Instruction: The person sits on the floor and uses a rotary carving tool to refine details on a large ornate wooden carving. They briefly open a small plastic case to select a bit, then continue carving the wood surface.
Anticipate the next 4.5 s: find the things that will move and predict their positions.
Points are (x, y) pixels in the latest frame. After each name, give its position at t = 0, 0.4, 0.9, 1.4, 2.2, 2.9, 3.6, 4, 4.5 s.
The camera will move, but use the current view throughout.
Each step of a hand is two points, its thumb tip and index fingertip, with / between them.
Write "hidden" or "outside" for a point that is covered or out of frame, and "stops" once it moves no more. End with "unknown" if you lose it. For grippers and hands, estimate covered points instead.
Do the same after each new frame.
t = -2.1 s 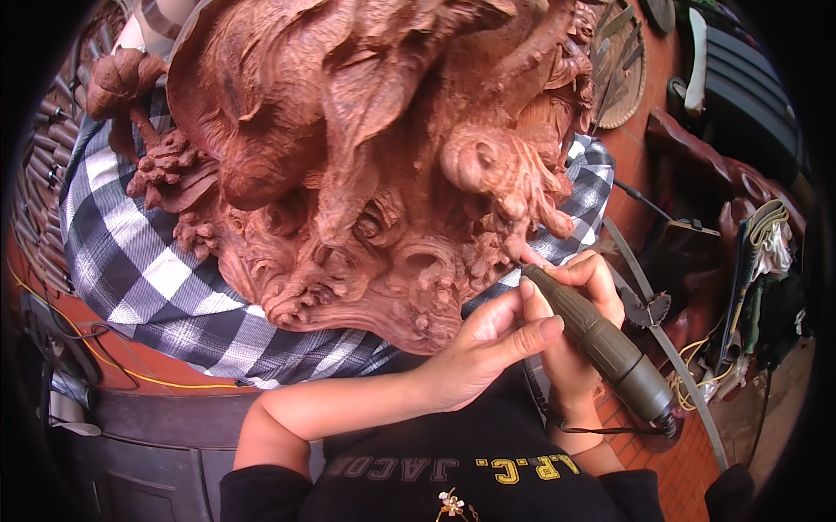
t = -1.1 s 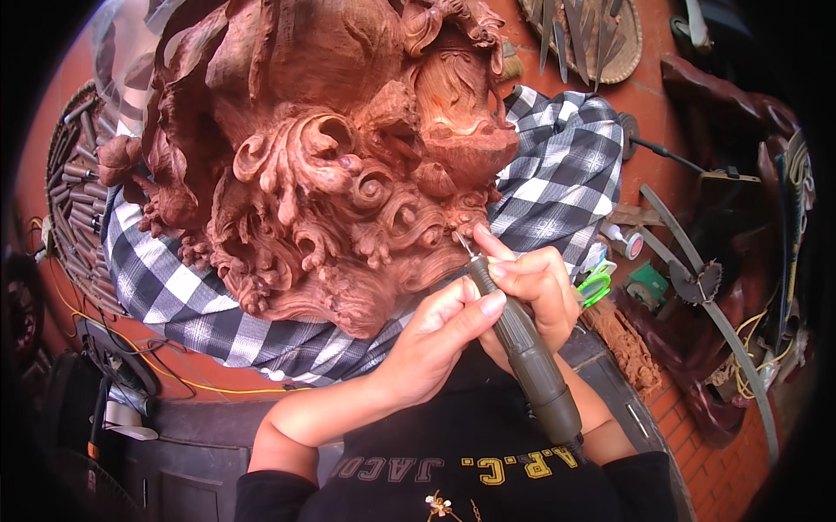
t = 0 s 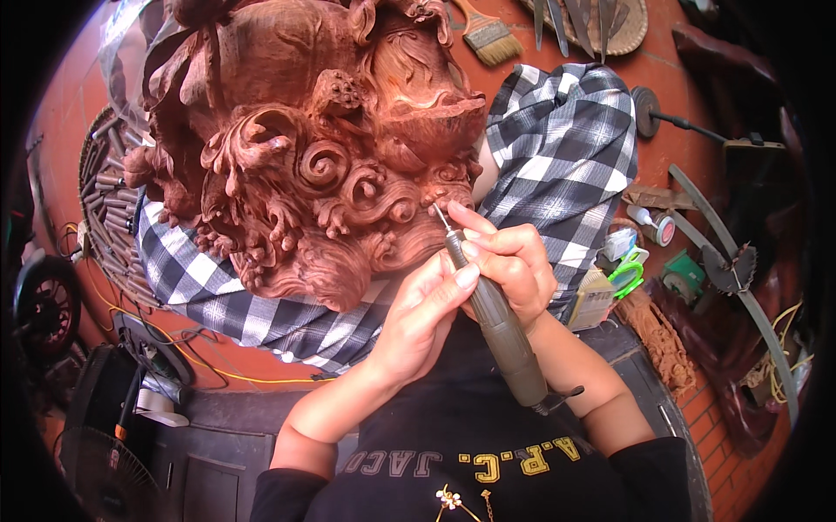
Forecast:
olive green rotary carving tool: (499, 320) (482, 320) (479, 320) (475, 315) (560, 306) (568, 292) (572, 278) (575, 269) (568, 267)
left hand: (461, 273)/(485, 251) (452, 270)/(477, 247) (449, 266)/(471, 240) (440, 265)/(462, 233) (514, 264)/(550, 242) (491, 247)/(547, 238) (497, 250)/(558, 235) (485, 243)/(546, 231) (473, 242)/(540, 236)
right hand: (453, 260)/(461, 244) (446, 258)/(455, 257) (444, 253)/(454, 253) (441, 258)/(448, 254) (482, 234)/(510, 230) (479, 225)/(507, 223) (475, 220)/(511, 222) (473, 217)/(510, 218) (468, 217)/(510, 216)

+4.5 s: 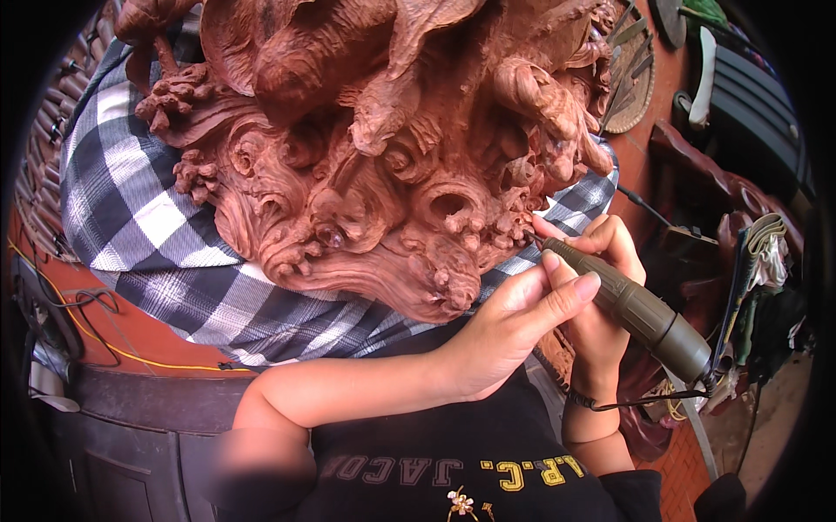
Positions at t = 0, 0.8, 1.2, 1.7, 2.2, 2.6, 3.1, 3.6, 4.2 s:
olive green rotary carving tool: (631, 308) (636, 297) (630, 306) (621, 316) (610, 315) (588, 312) (603, 310) (613, 295) (614, 288)
left hand: (579, 278)/(598, 280) (573, 266)/(598, 265) (577, 275)/(597, 274) (579, 296)/(590, 283) (584, 291)/(583, 277) (560, 290)/(558, 275) (567, 287)/(565, 272) (578, 284)/(570, 270) (579, 277)/(572, 266)
right hand: (547, 249)/(579, 258) (546, 241)/(576, 252) (548, 247)/(578, 255) (552, 256)/(575, 264) (549, 262)/(572, 265) (533, 264)/(554, 264) (538, 261)/(562, 262) (554, 255)/(570, 258) (554, 247)/(568, 251)

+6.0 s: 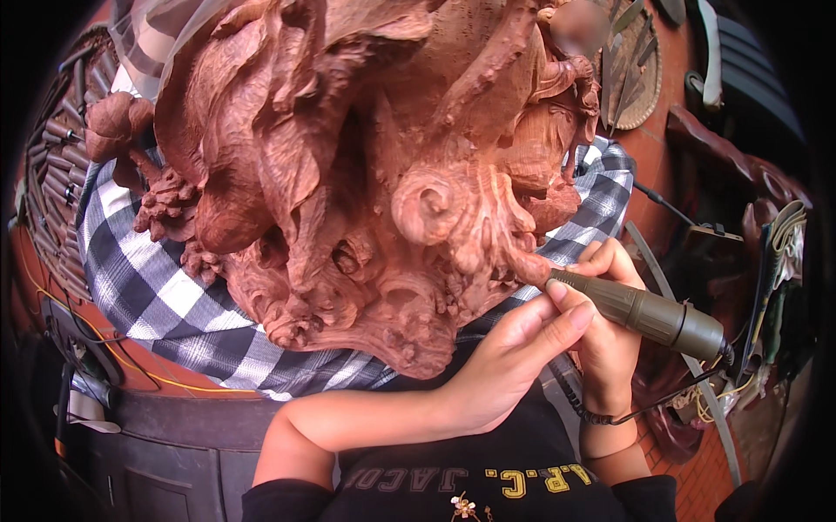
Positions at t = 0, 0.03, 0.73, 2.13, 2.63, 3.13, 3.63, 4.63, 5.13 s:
olive green rotary carving tool: (636, 309) (636, 309) (638, 296) (623, 309) (603, 329) (594, 333) (595, 333) (585, 346) (575, 349)
left hand: (573, 311)/(595, 297) (572, 312)/(595, 298) (577, 308)/(600, 289) (581, 322)/(595, 281) (569, 323)/(573, 282) (566, 314)/(572, 291) (559, 315)/(571, 287) (549, 318)/(566, 299) (543, 318)/(561, 302)
right hand: (555, 279)/(579, 286) (555, 279)/(579, 286) (556, 272)/(583, 278) (561, 284)/(579, 281) (547, 295)/(567, 295) (537, 290)/(556, 289) (535, 289)/(556, 289) (526, 287)/(550, 295) (521, 286)/(544, 290)

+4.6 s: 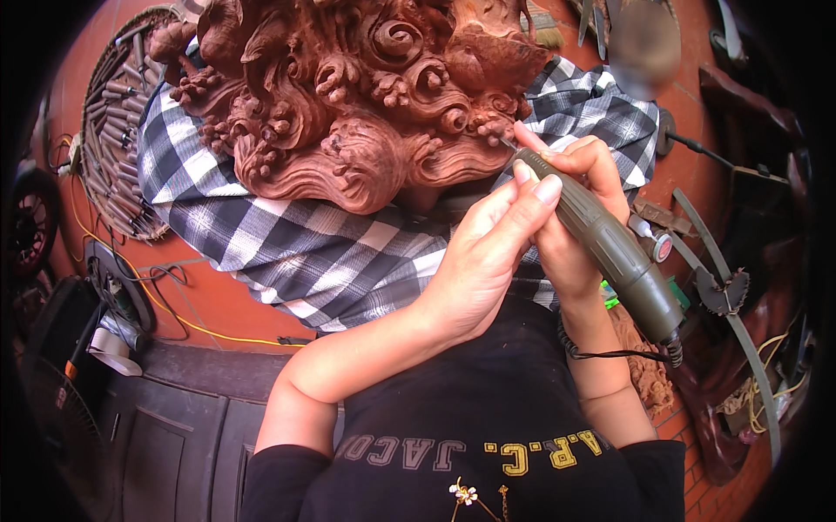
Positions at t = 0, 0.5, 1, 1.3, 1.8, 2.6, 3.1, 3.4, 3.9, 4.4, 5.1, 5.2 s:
olive green rotary carving tool: (605, 240) (593, 247) (606, 235) (610, 231) (609, 232) (615, 206) (578, 256) (586, 252) (585, 250) (611, 235) (608, 227) (610, 222)
left hand: (541, 179)/(573, 183) (535, 180)/(567, 187) (551, 179)/(578, 179) (551, 182)/(577, 182) (547, 181)/(574, 181) (566, 177)/(578, 167) (524, 192)/(552, 185) (534, 187)/(560, 183) (528, 184)/(558, 182) (528, 166)/(570, 178) (516, 165)/(569, 180) (517, 161)/(569, 176)
right hand: (520, 165)/(548, 172) (516, 168)/(544, 172) (526, 166)/(556, 170) (524, 167)/(554, 173) (523, 166)/(549, 170) (540, 159)/(561, 158) (503, 183)/(534, 173) (514, 179)/(542, 173) (511, 176)/(537, 171) (512, 168)/(544, 164) stops

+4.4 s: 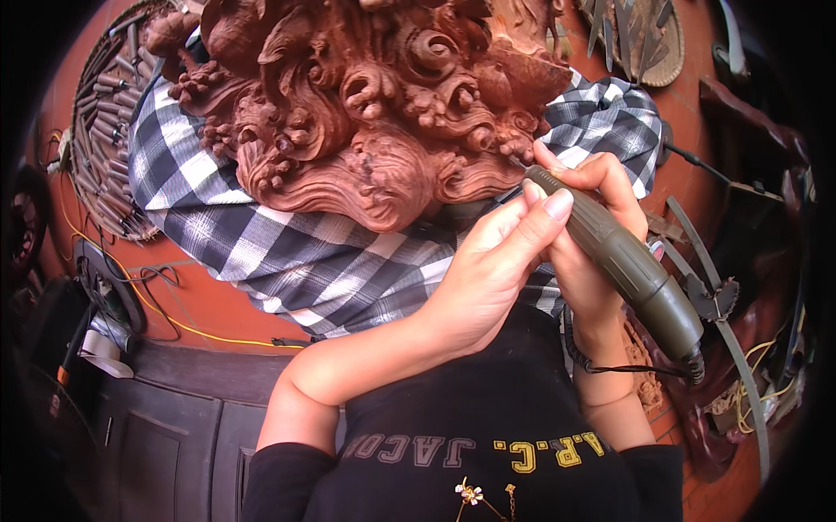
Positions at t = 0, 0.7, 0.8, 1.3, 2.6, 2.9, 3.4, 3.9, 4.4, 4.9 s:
olive green rotary carving tool: (622, 258) (621, 252) (623, 248) (603, 265) (597, 268) (603, 264) (596, 268) (614, 253) (646, 191) (649, 188)
left hand: (552, 191)/(585, 201) (539, 187)/(585, 202) (540, 184)/(585, 199) (528, 196)/(573, 204) (529, 193)/(570, 200) (526, 191)/(573, 197) (522, 193)/(563, 194) (533, 180)/(571, 180) (590, 193)/(605, 168) unknown
right hand: (530, 187)/(561, 184) (530, 185)/(562, 185) (532, 184)/(565, 185) (527, 186)/(557, 193) (532, 183)/(559, 195) (530, 182)/(560, 194) (528, 189)/(556, 188) (529, 176)/(562, 183) (540, 163)/(564, 160) (539, 162)/(565, 158)

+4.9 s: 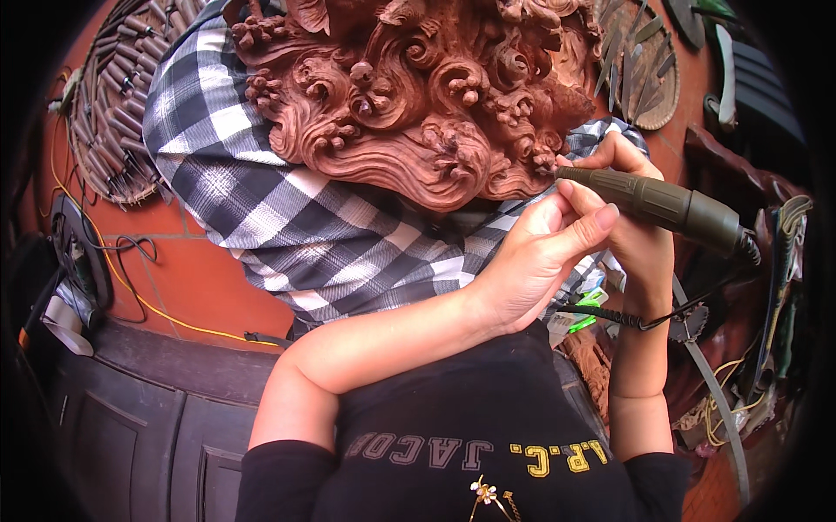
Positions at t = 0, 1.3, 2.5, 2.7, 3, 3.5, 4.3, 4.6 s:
olive green rotary carving tool: (650, 204) (679, 185) (657, 188) (654, 189) (649, 187) (651, 160) (653, 146) (653, 154)
right hand: (565, 175)/(584, 174) (606, 176)/(621, 158) (578, 177)/(595, 159) (577, 175)/(594, 159) (577, 179)/(590, 157) (576, 170)/(592, 147) stops

